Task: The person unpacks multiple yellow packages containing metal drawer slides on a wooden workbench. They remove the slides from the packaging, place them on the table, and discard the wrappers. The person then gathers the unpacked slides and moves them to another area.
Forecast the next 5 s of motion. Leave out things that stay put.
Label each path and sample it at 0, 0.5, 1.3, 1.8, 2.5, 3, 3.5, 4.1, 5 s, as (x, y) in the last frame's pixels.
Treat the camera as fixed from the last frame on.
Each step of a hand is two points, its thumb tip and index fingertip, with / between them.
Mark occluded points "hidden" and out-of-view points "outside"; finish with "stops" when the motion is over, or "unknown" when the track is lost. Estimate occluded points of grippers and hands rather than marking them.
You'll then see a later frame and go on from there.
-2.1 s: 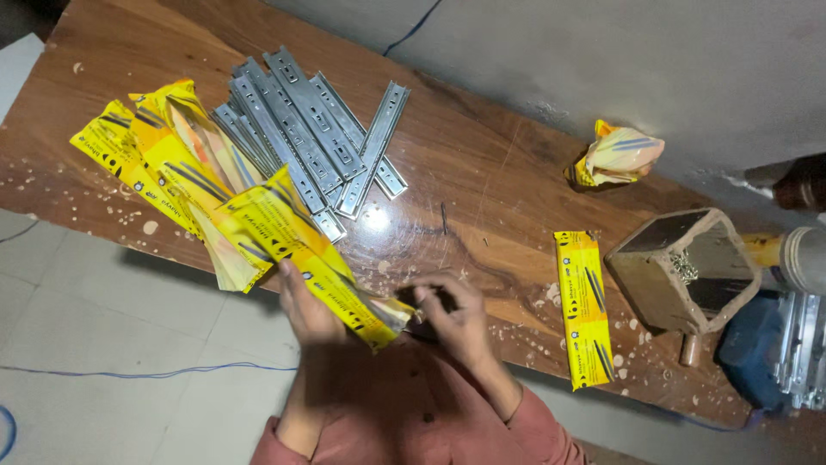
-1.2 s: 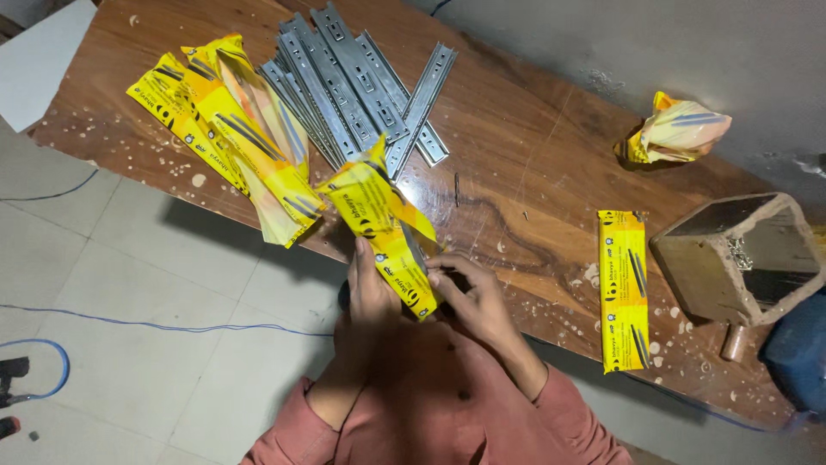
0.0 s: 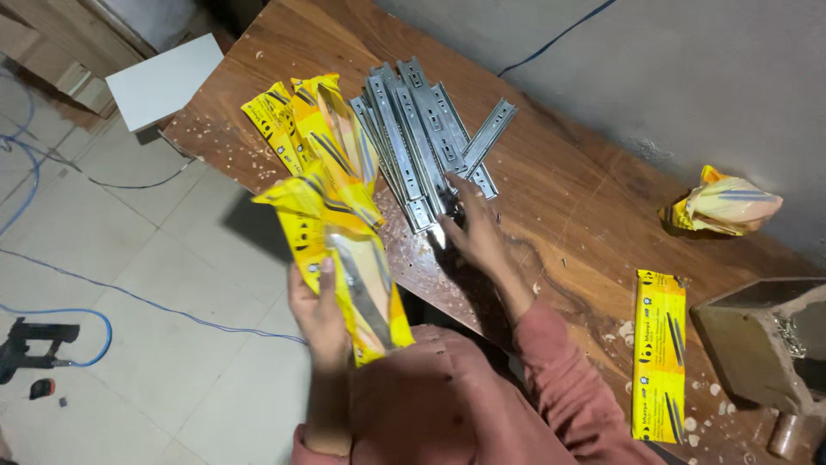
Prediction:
yellow drawer slide package: (338, 265) (536, 271) (627, 296) stops
yellow drawer slide package: (659, 357) (656, 354) (529, 267) (362, 287) (614, 319) (644, 337) (610, 324) (579, 253) (620, 261)
small thin metal blade: (505, 225) (505, 225) (500, 225) (497, 225) (774, 285) outside (693, 304) (602, 349) (630, 324)
left hand: (328, 260)/(324, 250) (524, 282)/(521, 239) (523, 273)/(543, 262) (329, 304)/(374, 258) (578, 303)/(596, 328) (620, 335)/(630, 331) (591, 317)/(600, 320) (539, 225)/(571, 241) (579, 252)/(590, 257)
right hand: (447, 219)/(454, 182) (627, 384)/(658, 394) (596, 284)/(578, 283) (495, 228)/(504, 223) (685, 307)/(710, 287) (734, 329)/(760, 313) (642, 315)/(655, 307) (582, 368)/(584, 360) (607, 339)/(596, 328)

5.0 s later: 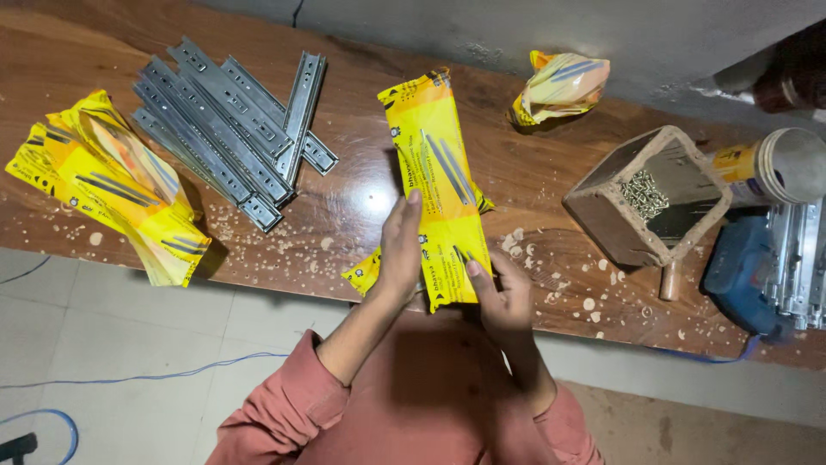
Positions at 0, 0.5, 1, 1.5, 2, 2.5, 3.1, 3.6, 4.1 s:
yellow drawer slide package: (439, 194) (455, 182) (453, 188) (490, 180) (474, 201) (417, 192) (369, 209) (276, 266) (326, 261)
metal drawer slide: hidden (455, 212) (461, 217) (488, 186) (472, 221) (445, 204) (394, 218) (308, 269) (353, 269)
left hand: (413, 195)/(437, 191) (427, 190)/(461, 195) (461, 212)/(463, 186) (472, 210)/(461, 207) (467, 212)/(476, 215) (441, 201)/(430, 192) (312, 202)/(347, 191) (203, 228)/(235, 219) (265, 218)/(275, 220)
right hand: (471, 268)/(464, 259) (495, 249)/(466, 254) (493, 251)/(482, 254) (498, 233)/(475, 238) (464, 263)/(480, 234) (466, 261)/(480, 235) (406, 254)/(415, 240) (359, 279)/(354, 264) (391, 283)/(378, 271)

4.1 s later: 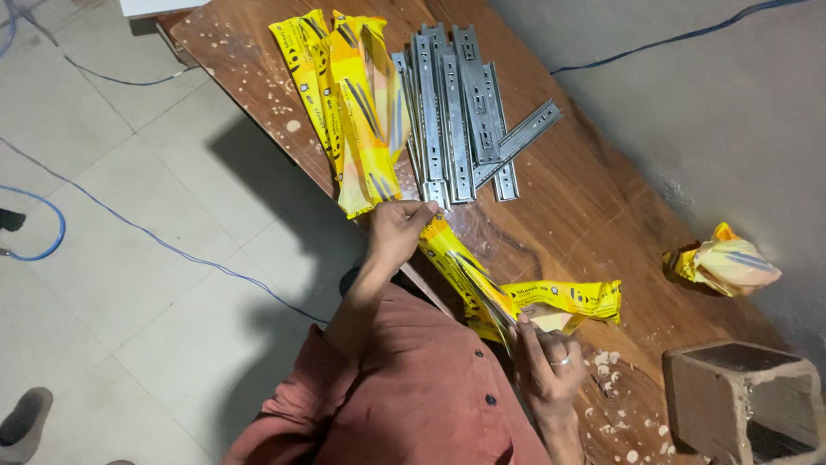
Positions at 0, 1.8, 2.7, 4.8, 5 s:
yellow drawer slide package: (467, 274) (392, 117) (269, 213) hidden (286, 122)
metal drawer slide: (488, 297) hidden (509, 128) hidden hidden
left hand: (435, 203)/(436, 209) (428, 186)/(398, 159) (266, 232)/(276, 228) unknown
right hand: (515, 331)/(523, 318) (389, 221)/(402, 219) (545, 171)/(533, 180) unknown

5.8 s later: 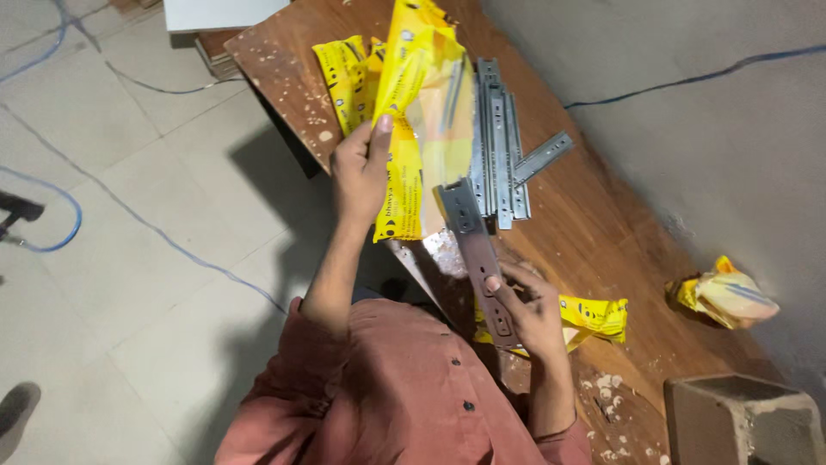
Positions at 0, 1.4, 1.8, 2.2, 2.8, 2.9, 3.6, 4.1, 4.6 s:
yellow drawer slide package: (574, 320) (636, 295) (654, 309) (596, 338) hidden hidden hidden hidden hidden
bunch of empty yellow wrappers: (351, 80) (366, 108) (341, 118) (421, 154) (514, 323) (513, 337) (359, 420) (74, 428) outside
crumpled yellow wrapper: (725, 296) (725, 296) (709, 311) (724, 288) hidden hidden hidden hidden hidden
left hand: (386, 127)/(389, 147) (378, 146)/(357, 110) (356, 160)/(344, 131) (413, 211)/(411, 195) (504, 376)/(506, 341) (496, 368)/(490, 339) (362, 407)/(364, 390) (100, 417)/(26, 365) outside
right hand: (492, 282)/(491, 264) (622, 299)/(635, 284) (649, 301)/(661, 273) (648, 312)/(644, 293) (518, 325)/(524, 306) (516, 348)/(521, 320) (353, 455)/(362, 353) (86, 429)/(63, 392) outside

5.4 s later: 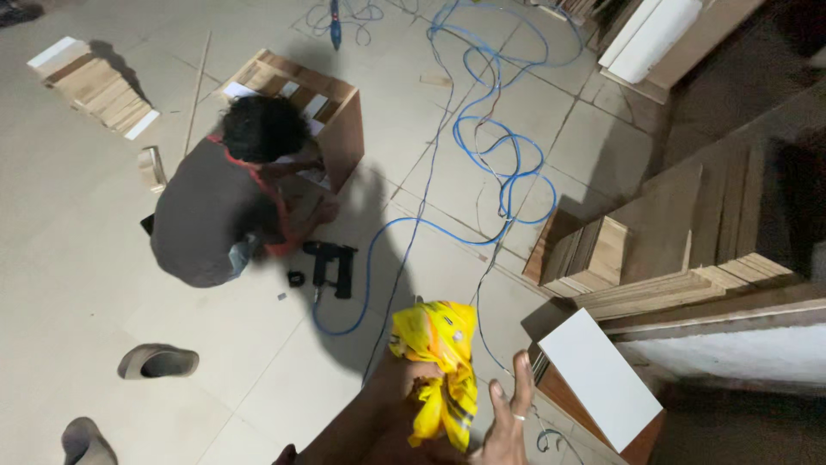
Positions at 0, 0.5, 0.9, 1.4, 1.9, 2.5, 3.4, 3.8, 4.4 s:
bunch of empty yellow wrappers: (436, 364) (499, 244) (584, 269) outside outside outside outside outside hidden
left hand: (446, 380)/(453, 353) (467, 283)/(486, 257) (532, 291)/(571, 272) outside outside outside unknown
right hand: (450, 416)/(498, 376) (474, 234)/(522, 221) (595, 254)/(599, 283) outside outside outside outside outside outside

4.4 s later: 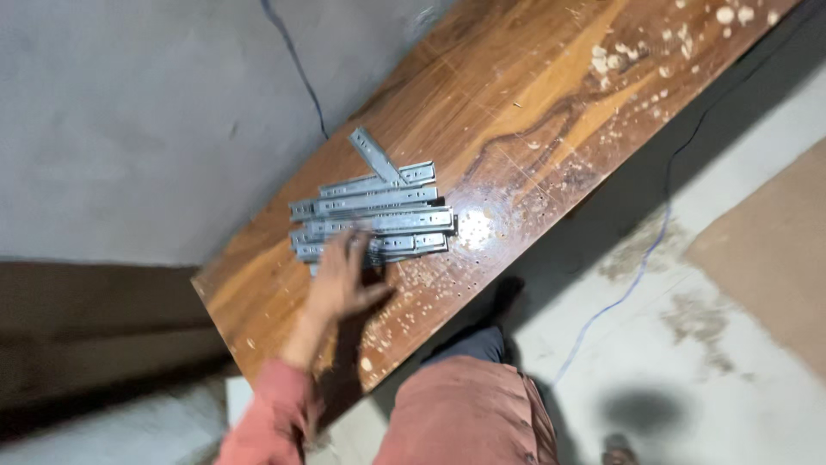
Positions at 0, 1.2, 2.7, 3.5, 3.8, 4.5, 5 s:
pile of metal drawer slides: (372, 217) (383, 243) (535, 61) (528, 73) (524, 82) stops
left hand: (389, 290)/(370, 235) (373, 243)/(323, 287) (571, 62)/(498, 55) (620, 23)/(603, 19) (597, 4)/(587, 1) outside (514, 88)/(459, 115)
right hand: (575, 414)/(587, 405) (369, 219)/(360, 191) (609, 43)/(604, 7) (654, 24)/(632, 13) (662, 33)/(661, 28) outside outside

